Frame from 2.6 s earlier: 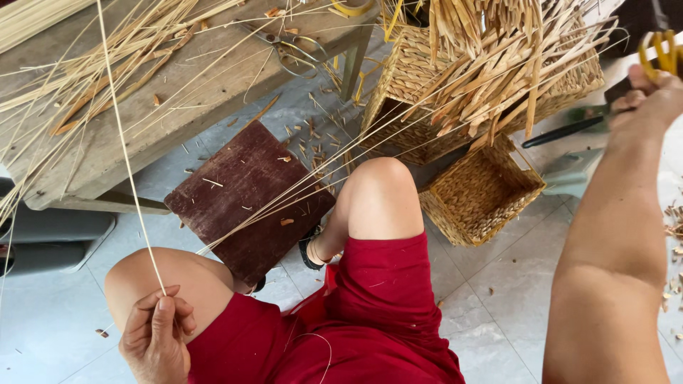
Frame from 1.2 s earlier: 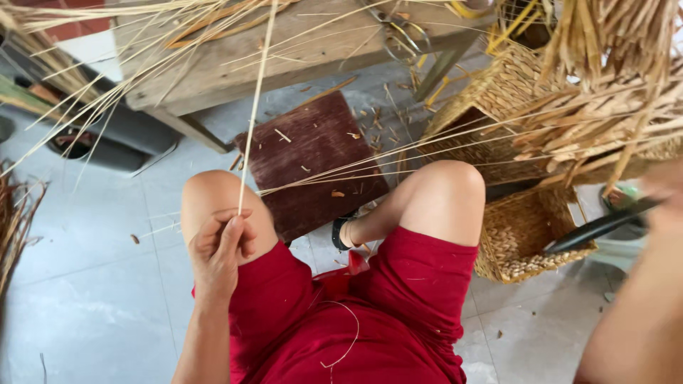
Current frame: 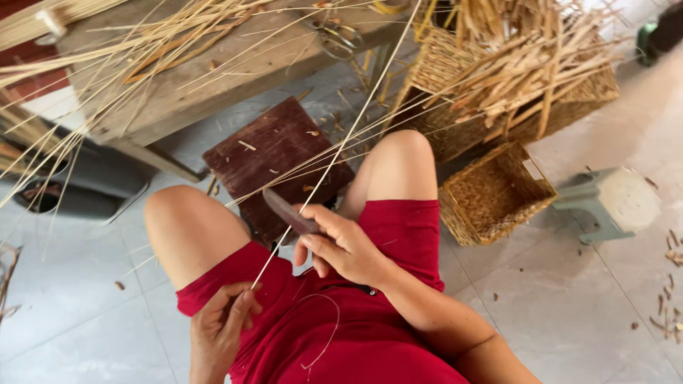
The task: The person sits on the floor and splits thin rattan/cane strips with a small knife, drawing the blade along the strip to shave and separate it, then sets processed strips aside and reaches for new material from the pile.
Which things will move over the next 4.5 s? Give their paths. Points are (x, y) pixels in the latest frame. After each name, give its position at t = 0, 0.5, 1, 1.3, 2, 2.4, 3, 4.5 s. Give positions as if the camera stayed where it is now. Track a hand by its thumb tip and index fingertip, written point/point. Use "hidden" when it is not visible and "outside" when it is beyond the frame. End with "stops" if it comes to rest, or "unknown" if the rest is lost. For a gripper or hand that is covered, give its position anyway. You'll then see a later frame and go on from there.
small knife with black handle: (313, 231) (321, 234) (362, 207) (318, 244) (353, 203) (311, 251) (331, 219) (311, 252)
long thin rattan strip: (339, 149) (362, 147) (374, 154) (364, 141) (371, 152) (363, 141) (364, 145) (365, 134)
left hand: (247, 292)/(256, 285) (257, 284)/(262, 278) (259, 283)/(264, 277) (265, 278)/(269, 271) (251, 283)/(254, 277) (261, 272)/(265, 263) (257, 274)/(259, 267) (265, 270)/(268, 261)
right hand: (307, 237)/(290, 211) (314, 244)/(298, 220) (352, 203)/(341, 178) (319, 244)/(301, 218) (350, 206)/(338, 180) (312, 251)/(294, 228) (326, 226)/(312, 206) (308, 245)/(285, 226)

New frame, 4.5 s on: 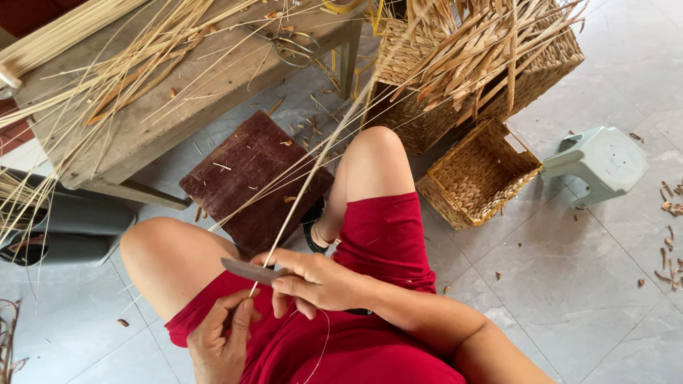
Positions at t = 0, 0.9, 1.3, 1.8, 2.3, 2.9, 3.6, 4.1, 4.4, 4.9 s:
small knife with black handle: (286, 283) (346, 206) (349, 207) (303, 246) (332, 214) (304, 250) (293, 259) (286, 273) (323, 217) (295, 257)
long thin rattan strip: (326, 151) (340, 170) (334, 170) (331, 152) (337, 162) (302, 200) (289, 217) (290, 216) (299, 201) (311, 181)
left hand: (247, 305)/(251, 295) (216, 330)/(219, 323) (230, 321)/(236, 311) (249, 301)/(253, 291) (245, 307)/(248, 299) (242, 294)/(244, 288) (243, 289)/(243, 285) (245, 290)/(245, 286) (231, 305)/(231, 297) (235, 307)/(236, 299)
right hand: (281, 276)/(256, 260) (340, 199)/(323, 181) (349, 213)/(331, 181) (294, 251)/(278, 237) (321, 211)/(307, 194) (293, 251)/(277, 235) (292, 250)/(276, 232) (281, 267)/(269, 256) (315, 211)/(302, 197) (283, 261)/(266, 246)

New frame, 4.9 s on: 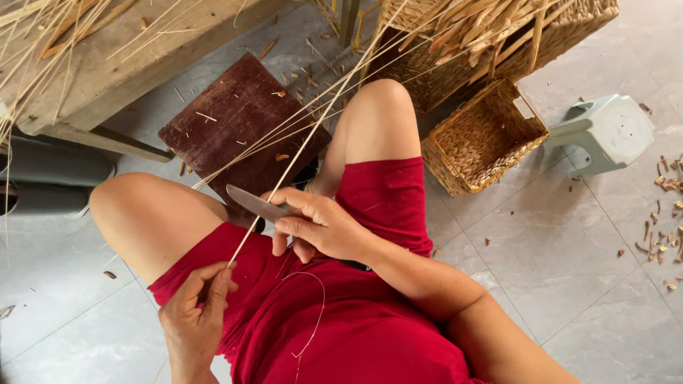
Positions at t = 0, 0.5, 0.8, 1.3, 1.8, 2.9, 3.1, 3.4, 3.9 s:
small knife with black handle: (290, 222) (298, 203) (302, 204) (268, 252) (334, 173) (356, 151) (305, 208) (285, 240) (338, 173)
long thin rattan strip: (309, 139) (305, 146) (300, 156) (306, 132) (313, 143) (302, 168) (286, 173) (288, 166) (304, 158)
left hand: (226, 270)/(226, 262) (223, 280)/(224, 272) (227, 271)/(227, 264) (233, 268)/(232, 260) (216, 287)/(217, 277) (213, 283)/(215, 279) (223, 268)/(223, 264) (231, 265)/(230, 259) (197, 313)/(195, 294)
right hand: (278, 226)/(259, 209) (296, 199)/(279, 180) (293, 206)/(276, 179) (261, 248)/(245, 240) (317, 166)/(300, 142) (343, 133)/(333, 117) (301, 213)/(281, 185) (276, 236)/(260, 220) (322, 164)/(310, 147)

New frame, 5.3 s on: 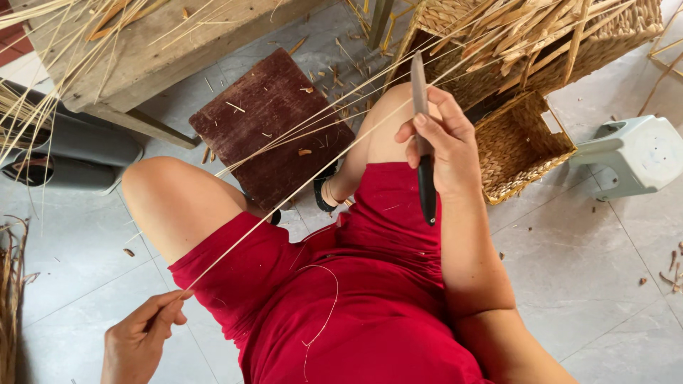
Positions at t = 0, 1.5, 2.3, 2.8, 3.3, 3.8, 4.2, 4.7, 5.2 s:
small knife with black handle: (424, 139) (395, 149) (398, 150) (318, 215) (365, 167) (372, 163) (345, 181) (428, 133) (327, 210)
long thin rattan strip: (357, 140) (331, 168) (355, 151) (336, 155) (336, 151) (339, 145) (327, 154) (276, 160) (311, 181)
left hand: (181, 301)/(190, 290) (190, 303)/(195, 291) (201, 291)/(206, 280) (242, 255)/(247, 244) (202, 287)/(210, 270) (187, 291)/(193, 278) (212, 288)/(216, 273) (179, 301)/(186, 288) (258, 240)/(262, 232)
right hand: (415, 118)/(412, 93) (388, 137)/(382, 125) (393, 136)/(384, 121) (307, 210)/(293, 196) (353, 154)/(340, 140) (363, 147)/(352, 128) (339, 165)/(325, 146) (423, 108)/(414, 85) (317, 200)/(300, 178)

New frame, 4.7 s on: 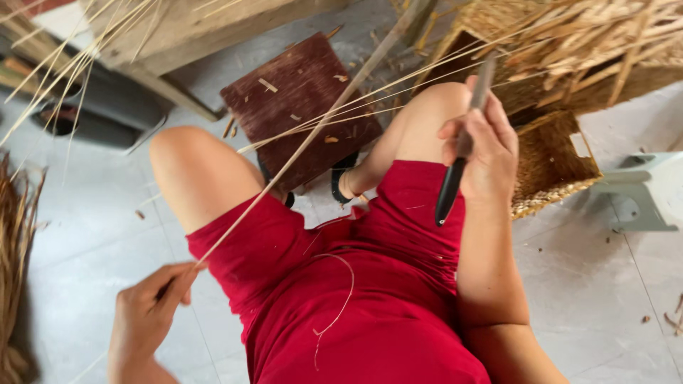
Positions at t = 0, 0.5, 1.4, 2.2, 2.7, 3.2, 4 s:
small knife with black handle: (466, 139) (353, 203) (390, 170) (407, 161) (357, 197) (345, 216) (400, 174)
long thin rattan strip: (304, 145) (341, 171) (331, 173) (333, 178) (323, 188) (336, 186) (339, 187)
left hand: (192, 271)/(199, 260) (280, 223)/(285, 215) (260, 227)/(256, 211) (41, 295)/(53, 291) (284, 228)/(287, 209) (301, 223)/(309, 214) (254, 257)/(263, 250)
right hand: (466, 113)/(460, 88) (345, 191)/(330, 166) (383, 160)/(373, 137) (405, 147)/(397, 127) (348, 186)/(335, 165) (340, 208)/(324, 190) (401, 159)/(387, 141)

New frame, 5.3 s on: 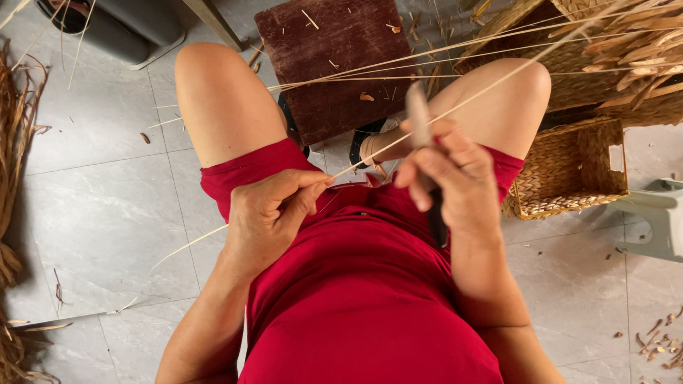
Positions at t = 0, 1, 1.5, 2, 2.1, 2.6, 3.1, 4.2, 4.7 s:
small knife with black handle: (426, 160) (389, 179) (428, 164) (397, 145) (385, 137) (530, 33) (428, 29) (428, 16) (498, 4)
long thin rattan strip: (400, 141) (397, 136) (402, 118) (458, 84) (472, 50) (423, 24) (347, 27) (333, 20) outside
left hand: (319, 183)/(326, 177) (329, 179)/(332, 172) (316, 172)/(322, 166) (308, 157)/(316, 151) (308, 148)/(316, 143) (333, 71)/(337, 66) (326, 28)/(328, 25) (295, 36)/(300, 36) (280, 63)/(285, 60)
right hand: (428, 150)/(418, 127) (385, 173)/(373, 149) (430, 152)/(426, 111) (397, 148)/(387, 108) (381, 136)/(367, 101) (532, 10)/outside (423, 2)/outside outside outside

